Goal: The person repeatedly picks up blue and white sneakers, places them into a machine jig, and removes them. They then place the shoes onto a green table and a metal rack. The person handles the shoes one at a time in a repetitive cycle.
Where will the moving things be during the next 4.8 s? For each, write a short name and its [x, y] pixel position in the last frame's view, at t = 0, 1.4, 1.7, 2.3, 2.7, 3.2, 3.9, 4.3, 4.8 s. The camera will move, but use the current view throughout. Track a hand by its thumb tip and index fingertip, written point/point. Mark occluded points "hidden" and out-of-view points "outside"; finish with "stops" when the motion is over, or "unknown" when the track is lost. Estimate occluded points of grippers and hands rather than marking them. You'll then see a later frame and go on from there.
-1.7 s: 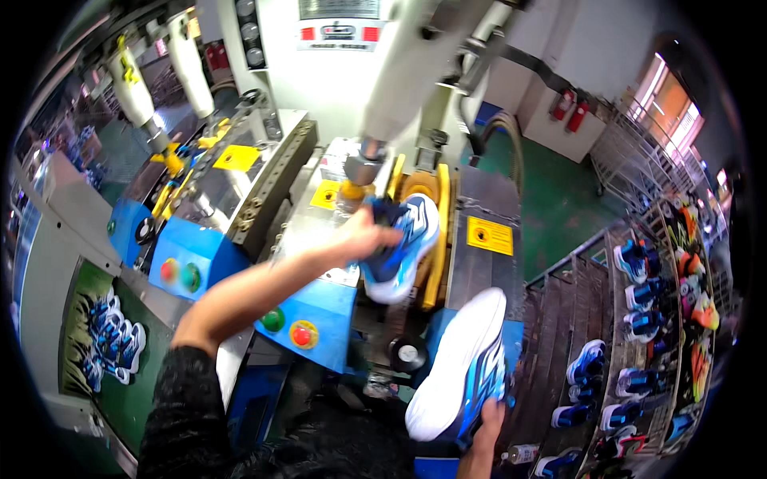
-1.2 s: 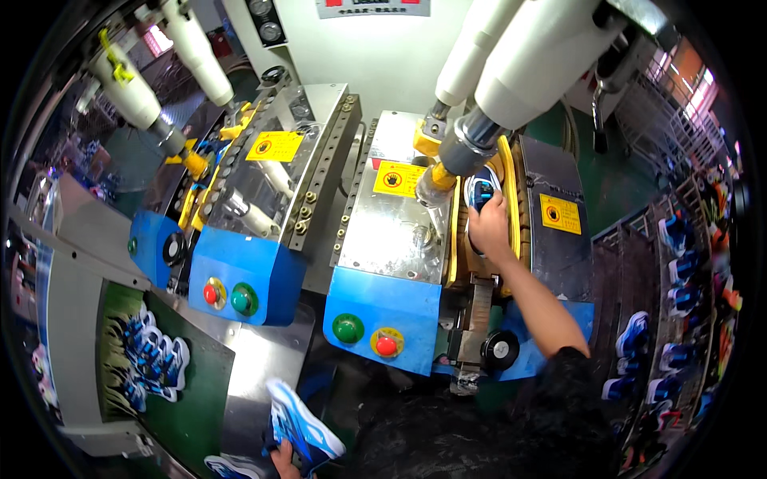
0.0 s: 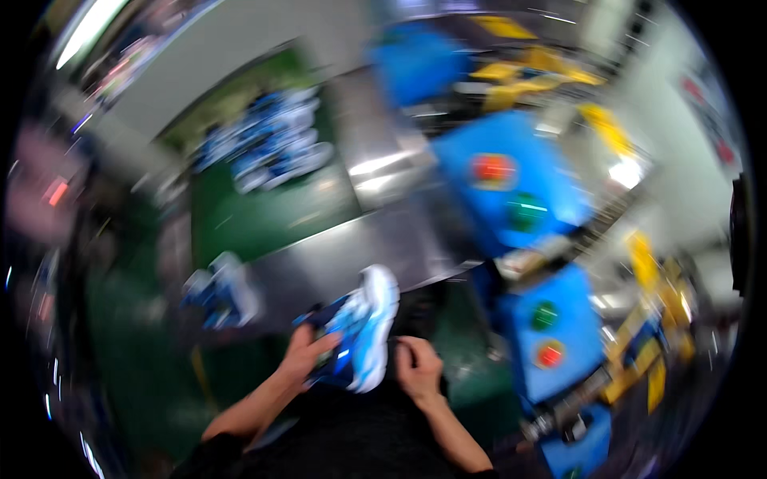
blue and white sneaker: [354, 333] outside outside hidden hidden hidden hidden hidden hidden
blue and white sneaker: [235, 290] outside outside hidden hidden hidden hidden hidden hidden
blue and white sneaker: [562, 64] [562, 64] [562, 64] [562, 64] [562, 64] [562, 64] [562, 64] [511, 97] [377, 37]
blue and white sneaker: [285, 168] [285, 168] [285, 168] [285, 168] [277, 189] [194, 256] [381, 300] [435, 222] [502, 116]
left hand: [340, 337]/[336, 313] [240, 473]/[280, 474] outside [245, 288]/[251, 273] [204, 249]/[197, 241] [199, 233]/[222, 240] [333, 227]/[340, 203] [512, 107]/[501, 87] [330, 88]/[351, 88]
right hand: [403, 349]/[404, 341] outside outside [292, 392]/[314, 384] [264, 202]/[258, 176] [195, 259]/[199, 234] [374, 336]/[404, 308] [390, 288]/[448, 262] [519, 104]/[510, 115]

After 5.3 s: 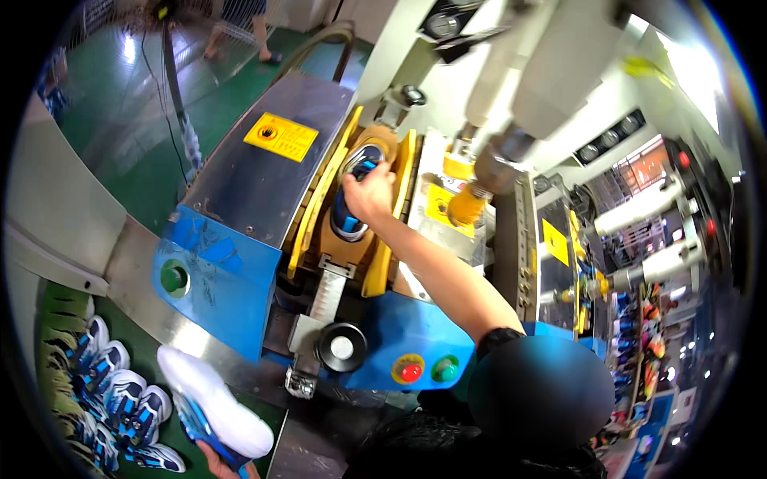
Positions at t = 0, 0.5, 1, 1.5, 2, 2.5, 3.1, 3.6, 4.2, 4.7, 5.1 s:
blue and white sneaker: [583, 257] [583, 257] [583, 257] [583, 257] [583, 257] [583, 257] [583, 257] [555, 302] [587, 439] outside [448, 464]
blue and white sneaker: [213, 407] [303, 477] outside outside stops
blue and white sneaker: [357, 189] [387, 172] stops
blue and white sneaker: [101, 448] [101, 448] [101, 448] [101, 448] [123, 461] outside [534, 446] [545, 433] [601, 327] [584, 296] [575, 304]
left hand: [193, 441]/[195, 420] outside/[275, 464] outside outside outside outside outside/[525, 466] [557, 316]/[556, 292] [571, 468]/[545, 441] outside [423, 478]/[410, 473]
right hand: [345, 177]/[377, 166] [423, 393]/[435, 352] [385, 476]/[376, 470] outside/[202, 467] [125, 467]/[109, 448] unknown

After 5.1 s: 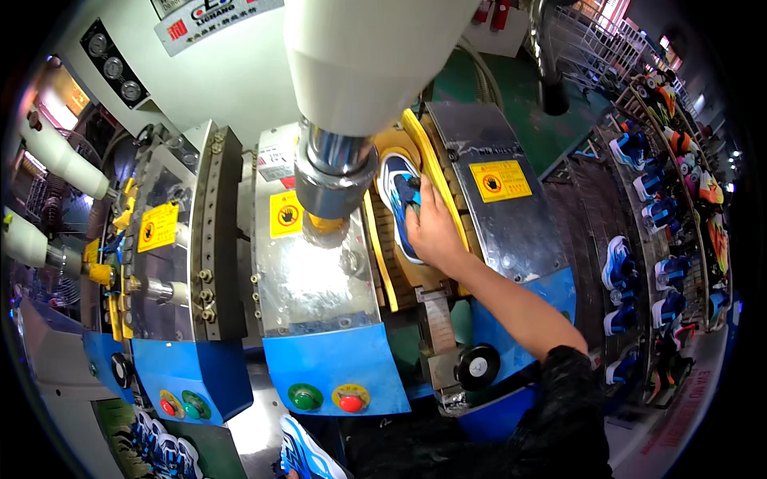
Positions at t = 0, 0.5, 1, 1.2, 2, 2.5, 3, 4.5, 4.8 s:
blue and white sneaker: [309, 453] [305, 436] outside outside outside hidden hidden hidden hidden
blue and white sneaker: [404, 204] [451, 204] stops
left hand: [293, 464]/[304, 458] [291, 445]/[289, 433] outside outside outside unknown
right hand: [412, 211]/[428, 179] [264, 384]/[248, 343] outside outside outside unknown

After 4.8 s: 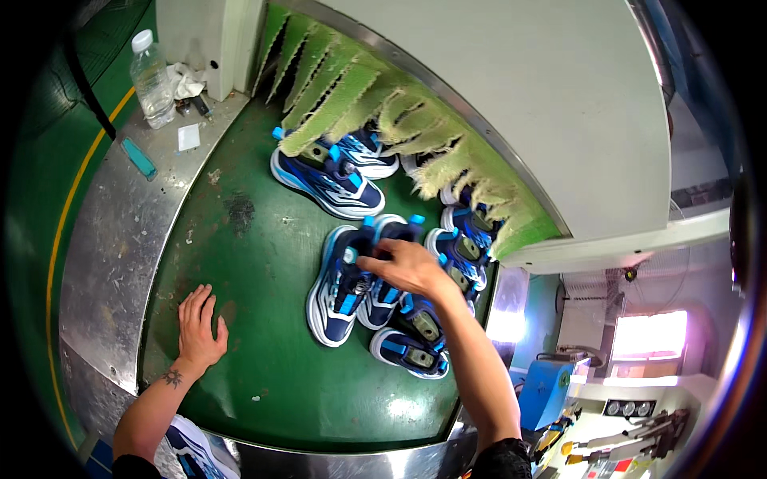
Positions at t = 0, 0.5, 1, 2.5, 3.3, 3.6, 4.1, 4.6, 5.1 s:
blue and white sneaker: [338, 285] [347, 403] [354, 445] hidden hidden hidden outside hidden hidden
blue and white sneaker: [386, 273] [423, 374] outside hidden hidden hidden hidden hidden hidden
left hand: [217, 321]/[212, 297] [218, 308]/[211, 286] [325, 443]/[316, 434] unknown
right hand: [363, 263]/[379, 262] [380, 405]/[383, 383] outside unknown

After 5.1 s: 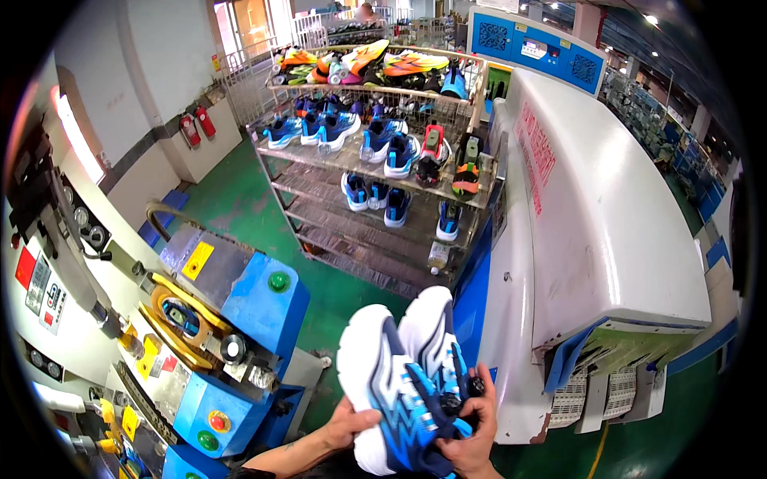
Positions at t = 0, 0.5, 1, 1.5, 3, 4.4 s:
blue and white sneaker: [389, 393] [398, 355] [388, 279] [402, 251] [412, 243] hidden
blue and white sneaker: [436, 347] [435, 367] [412, 276] [427, 244] [436, 234] hidden
left hand: [382, 416]/[386, 378] [384, 375]/[366, 322] [346, 316]/[342, 301] [363, 204]/[355, 201] [380, 213]/[377, 203] outside/[180, 431]
right hand: [430, 432]/[461, 410] [399, 375]/[444, 340] [397, 292]/[418, 276] [421, 263]/[442, 243] [425, 243]/[448, 227] [291, 420]/[281, 425]

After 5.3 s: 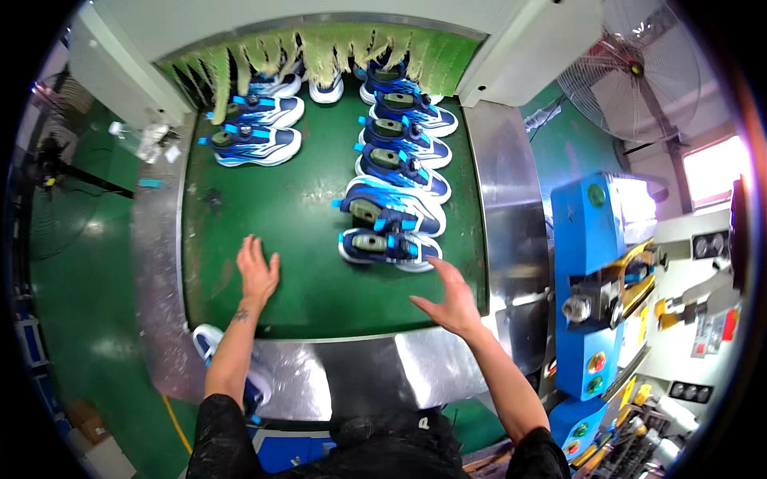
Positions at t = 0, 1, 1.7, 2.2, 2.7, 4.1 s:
blue and white sneaker: [639, 273] [639, 273] [632, 280] [627, 237] [502, 266] [305, 376]
blue and white sneaker: [389, 249] [527, 446] [609, 397] [627, 314] [615, 282] hidden
left hand: [277, 256]/[263, 237] [465, 466]/[487, 379] [628, 284]/[630, 255] [615, 233]/[605, 217] [493, 276]/[478, 257] [295, 348]/[262, 325]
right hand: [417, 301]/[433, 262] outside/[509, 436] [582, 439]/[583, 417] [646, 328]/[636, 326] [629, 274]/[638, 286] outside

